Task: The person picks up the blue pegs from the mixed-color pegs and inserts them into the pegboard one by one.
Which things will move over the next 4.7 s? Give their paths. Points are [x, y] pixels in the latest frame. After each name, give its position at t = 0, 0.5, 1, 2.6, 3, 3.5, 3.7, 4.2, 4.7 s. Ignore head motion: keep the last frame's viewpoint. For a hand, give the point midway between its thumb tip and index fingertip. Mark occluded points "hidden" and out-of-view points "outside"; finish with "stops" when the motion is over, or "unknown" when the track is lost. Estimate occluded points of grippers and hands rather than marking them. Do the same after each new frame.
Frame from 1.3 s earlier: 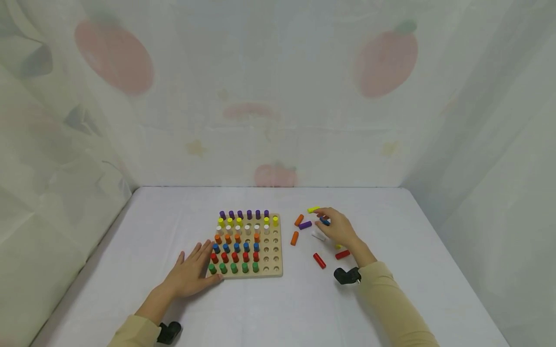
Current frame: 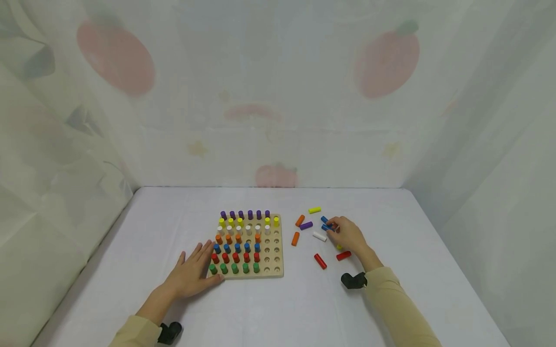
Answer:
blue wooden peg: [326, 227] [326, 227] [325, 228] [321, 222] [313, 222] [307, 224] [303, 226] [297, 227] [289, 231]
right hand: [322, 230] [321, 231] [320, 231] [316, 224] [307, 225] [301, 226] [297, 228] [290, 231] [281, 235]

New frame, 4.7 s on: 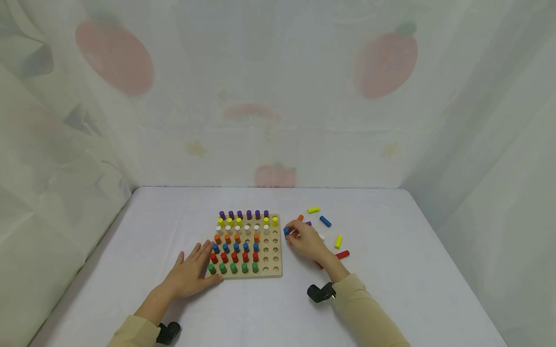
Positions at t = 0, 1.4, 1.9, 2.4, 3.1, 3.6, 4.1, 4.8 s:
blue wooden peg: [288, 230] [270, 240] [267, 244] stops
right hand: [280, 234] [262, 243] [259, 246] [258, 247] [258, 248] [258, 248] [265, 238] [286, 219]

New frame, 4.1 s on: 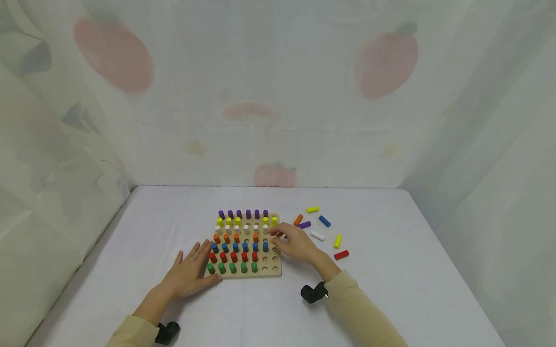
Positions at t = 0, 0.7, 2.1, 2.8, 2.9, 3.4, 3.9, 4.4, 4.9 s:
right hand: [264, 238] [285, 219] [317, 215] [318, 220] [317, 221] [317, 221] [316, 220] [318, 214] [313, 215]

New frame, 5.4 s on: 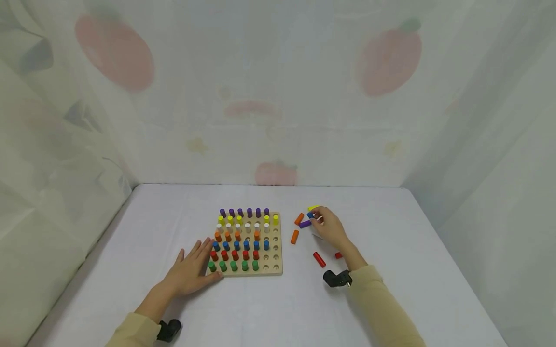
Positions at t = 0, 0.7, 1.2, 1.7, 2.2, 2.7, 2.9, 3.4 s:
blue wooden peg: [312, 215] [301, 224] [289, 233] [282, 240] [278, 242] stops
right hand: [306, 218] [293, 227] [282, 237] [275, 241] [271, 243] stops

